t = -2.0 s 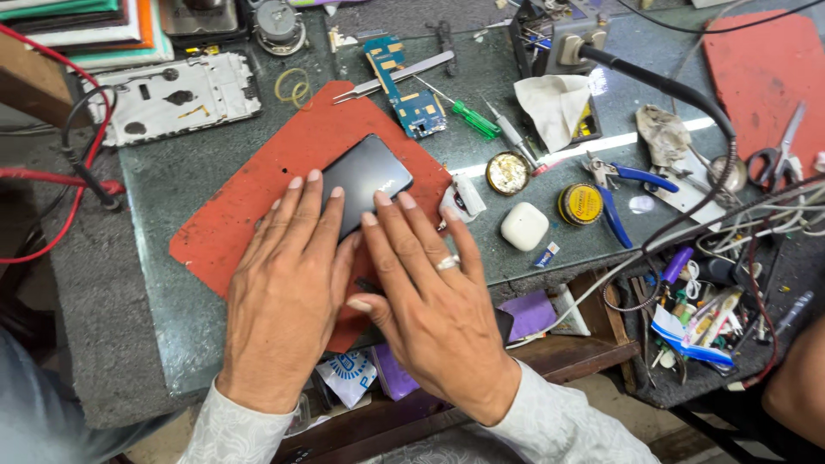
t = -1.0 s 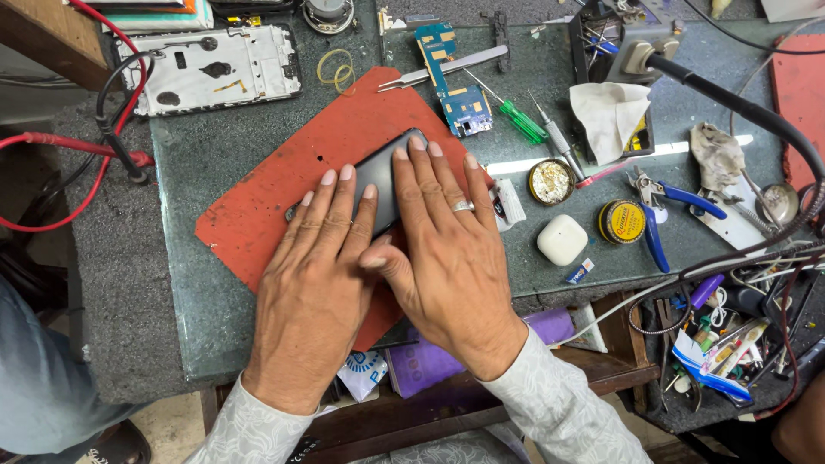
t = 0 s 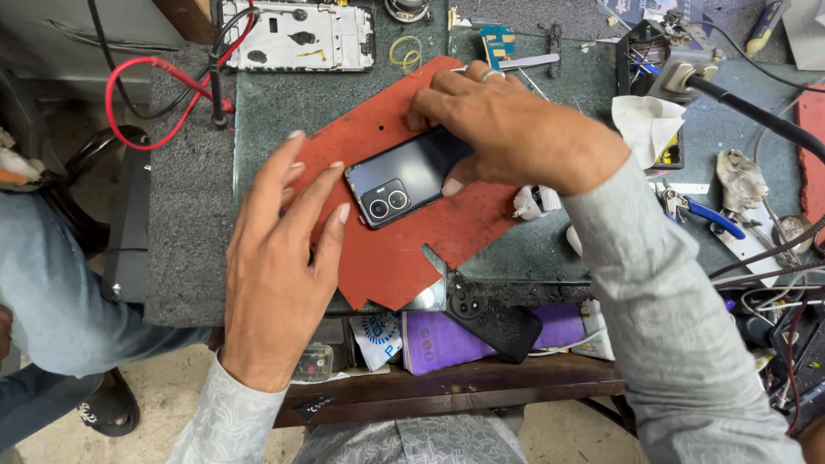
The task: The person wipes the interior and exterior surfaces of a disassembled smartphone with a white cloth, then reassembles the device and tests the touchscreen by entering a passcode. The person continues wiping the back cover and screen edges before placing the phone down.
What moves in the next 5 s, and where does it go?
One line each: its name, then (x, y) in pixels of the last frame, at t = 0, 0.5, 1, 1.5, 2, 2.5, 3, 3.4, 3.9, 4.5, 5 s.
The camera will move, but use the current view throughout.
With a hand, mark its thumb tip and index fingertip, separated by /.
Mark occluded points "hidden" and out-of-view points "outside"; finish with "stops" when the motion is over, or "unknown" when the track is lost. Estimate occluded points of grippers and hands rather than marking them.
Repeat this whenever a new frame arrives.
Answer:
black smartphone: (406, 177) (430, 205) (388, 229) (399, 228) (405, 241) (395, 240) (401, 202) (417, 149) (417, 149) (404, 146) (403, 144)
clear screen film with WD logo: hidden hidden (384, 226) (398, 225) (403, 238) (393, 237) (401, 200) (418, 147) (417, 146) (404, 144) (403, 141)
small white glue bottle with crumpled wad: (536, 201) (536, 201) (536, 201) (536, 201) (536, 201) (536, 201) (536, 201) (546, 189) (548, 135) stops
left hand: (343, 212)/(338, 165) (383, 291)/(369, 269) (378, 251)/(401, 241) (366, 240)/(389, 223) (335, 223)/(358, 210) (373, 237)/(380, 208) (401, 213)/(409, 180) (414, 160)/(423, 118) (377, 133)/(408, 109) (351, 113)/(403, 98) (323, 84)/(410, 80)
right hand: (457, 192)/(417, 126) (455, 206)/(459, 176) (422, 303)/(421, 263) (446, 279)/(447, 232) (448, 285)/(446, 252) (433, 290)/(442, 234) (512, 234)/(525, 193) (531, 198)/(533, 164) (436, 236)/(423, 206) (445, 218)/(444, 175) (445, 187)/(471, 109)

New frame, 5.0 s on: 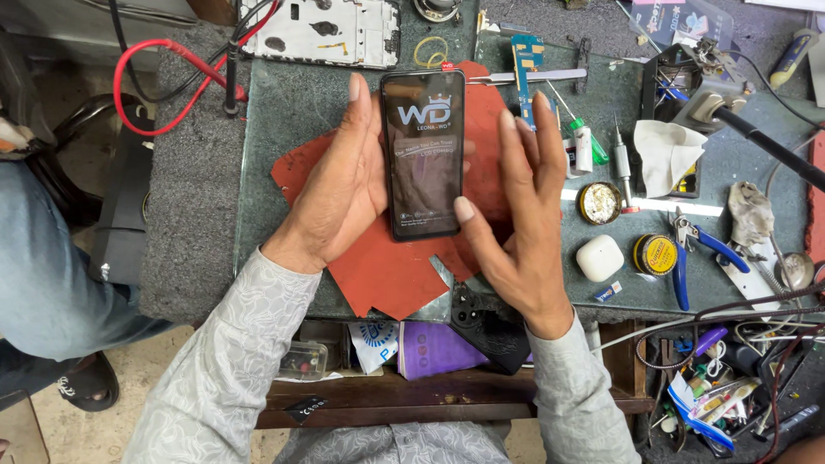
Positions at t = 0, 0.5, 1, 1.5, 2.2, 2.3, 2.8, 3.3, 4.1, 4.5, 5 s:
black smartphone: (424, 155) (415, 156) (407, 155) stops
clear screen film with WD logo: (424, 152) (415, 155) (407, 154) stops
left hand: (348, 84)/(438, 85) (333, 72)/(439, 78) (327, 73)/(436, 81) stops
right hand: (461, 202)/(501, 126) (473, 224)/(467, 198) (433, 268)/(418, 235) (453, 248)/(451, 244) (448, 253)/(440, 234) (440, 255)/(429, 229) (436, 261)/(422, 233) (430, 253)/(416, 220) (400, 242)/(395, 189) (436, 231)/(436, 173) (411, 244)/(404, 192)

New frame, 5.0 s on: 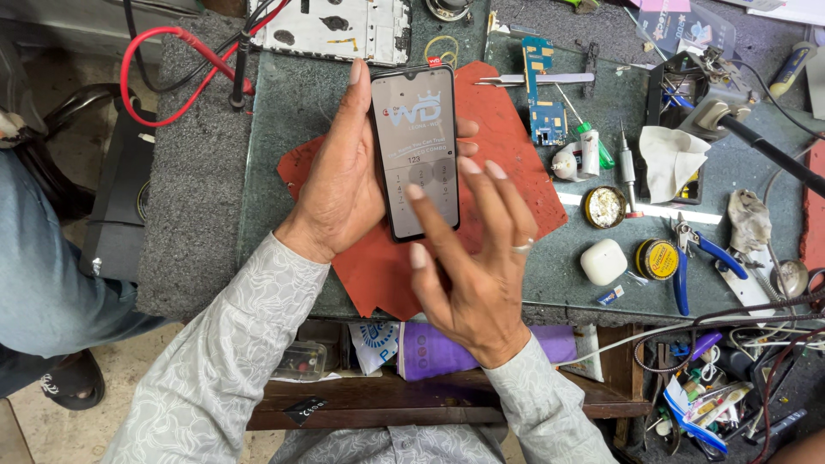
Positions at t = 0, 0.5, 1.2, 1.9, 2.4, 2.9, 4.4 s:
left hand: (344, 68)/(450, 92) (345, 69)/(449, 90) (342, 67)/(446, 88) (344, 69)/(446, 86) (339, 69)/(442, 88) (338, 70)/(441, 84) (327, 64)/(444, 87)
right hand: (423, 245)/(418, 191) (434, 250)/(426, 200) (455, 241)/(444, 193) (456, 246)/(444, 206) (465, 252)/(457, 205) (418, 279)/(409, 246) (440, 237)/(435, 188)

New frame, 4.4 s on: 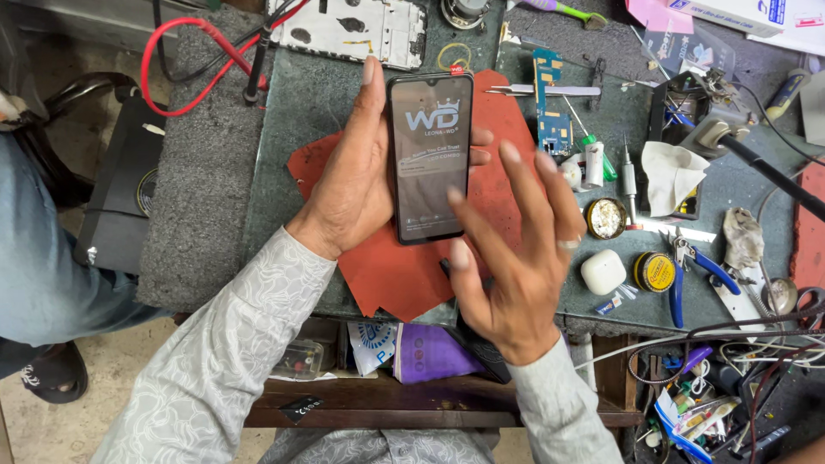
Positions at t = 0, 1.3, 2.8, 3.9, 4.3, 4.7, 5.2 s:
right hand: (457, 237)/(454, 190) (473, 198)/(501, 131) (463, 233)/(450, 199) (442, 213)/(439, 159) (462, 253)/(465, 199) (410, 264)/(407, 213) (453, 243)/(476, 186)

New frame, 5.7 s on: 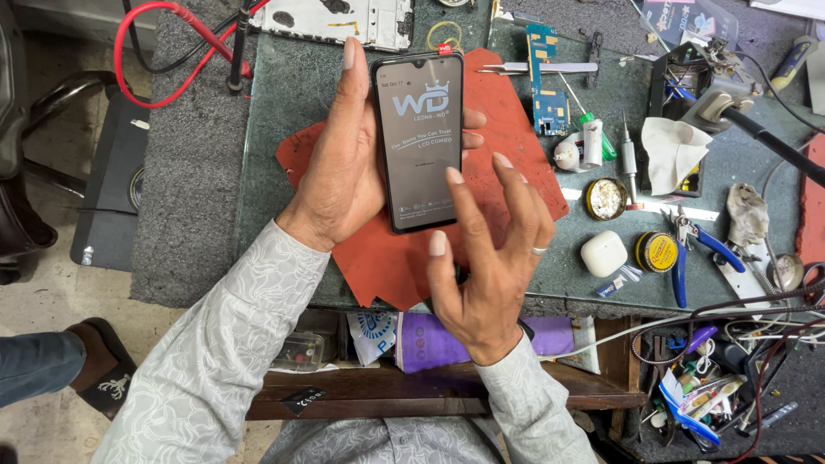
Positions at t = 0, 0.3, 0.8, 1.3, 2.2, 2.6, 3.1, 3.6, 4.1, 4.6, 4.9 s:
black smartphone: (420, 142) (421, 142) (420, 147) (425, 144) (425, 143) (426, 146) (431, 147) (429, 149) (429, 148) (435, 142) (428, 175)
clear screen film with WD logo: (420, 140) (421, 141) (420, 145) (425, 142) (425, 142) (428, 144) (431, 189) (453, 399) hidden hidden hidden
left hand: (335, 46)/(453, 71) (338, 51)/(454, 73) (341, 54)/(454, 73) (343, 50)/(454, 73) (347, 50)/(457, 70) (348, 52)/(463, 70) (367, 66)/(463, 80) (419, 101)/(463, 90) (414, 94)/(459, 86) (431, 102)/(446, 79) (454, 203)/(417, 92)
right hand: (439, 236)/(451, 177) (426, 231)/(437, 172) (430, 191)/(454, 124) (416, 216)/(410, 160) (488, 152)/(503, 102) (458, 80)/(473, 57) (458, 226)/(450, 218) (508, 426)/(514, 420) (664, 56)/outside (448, 199)/(456, 168) (432, 235)/(453, 185)

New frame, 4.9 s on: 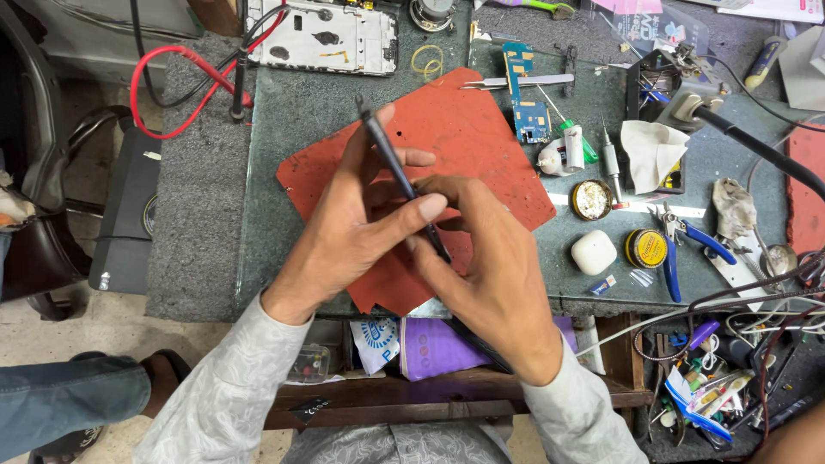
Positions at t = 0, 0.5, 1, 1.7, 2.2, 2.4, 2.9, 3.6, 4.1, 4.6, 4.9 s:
black smartphone: (405, 183) (394, 173) (395, 175) (414, 178) (425, 173) (433, 171) (441, 174) (445, 180) (442, 191) (433, 202) (429, 200)
left hand: (429, 207)/(391, 110) (413, 240)/(389, 107) (414, 240)/(392, 109) (411, 234)/(392, 112) (419, 224)/(403, 110) (435, 220)/(415, 109) (432, 203)/(435, 120) (430, 194)/(450, 132) (409, 185)/(441, 148) (401, 173)/(418, 123) (381, 194)/(383, 135)
right hand: (413, 239)/(428, 191) (418, 260)/(423, 196) (421, 260)/(424, 190) (439, 242)/(435, 178) (445, 230)/(438, 175) (448, 224)/(453, 175) (454, 217)/(461, 181) (444, 222)/(459, 190) (437, 229)/(489, 176) (433, 265)/(434, 245) (579, 196)/(580, 191)

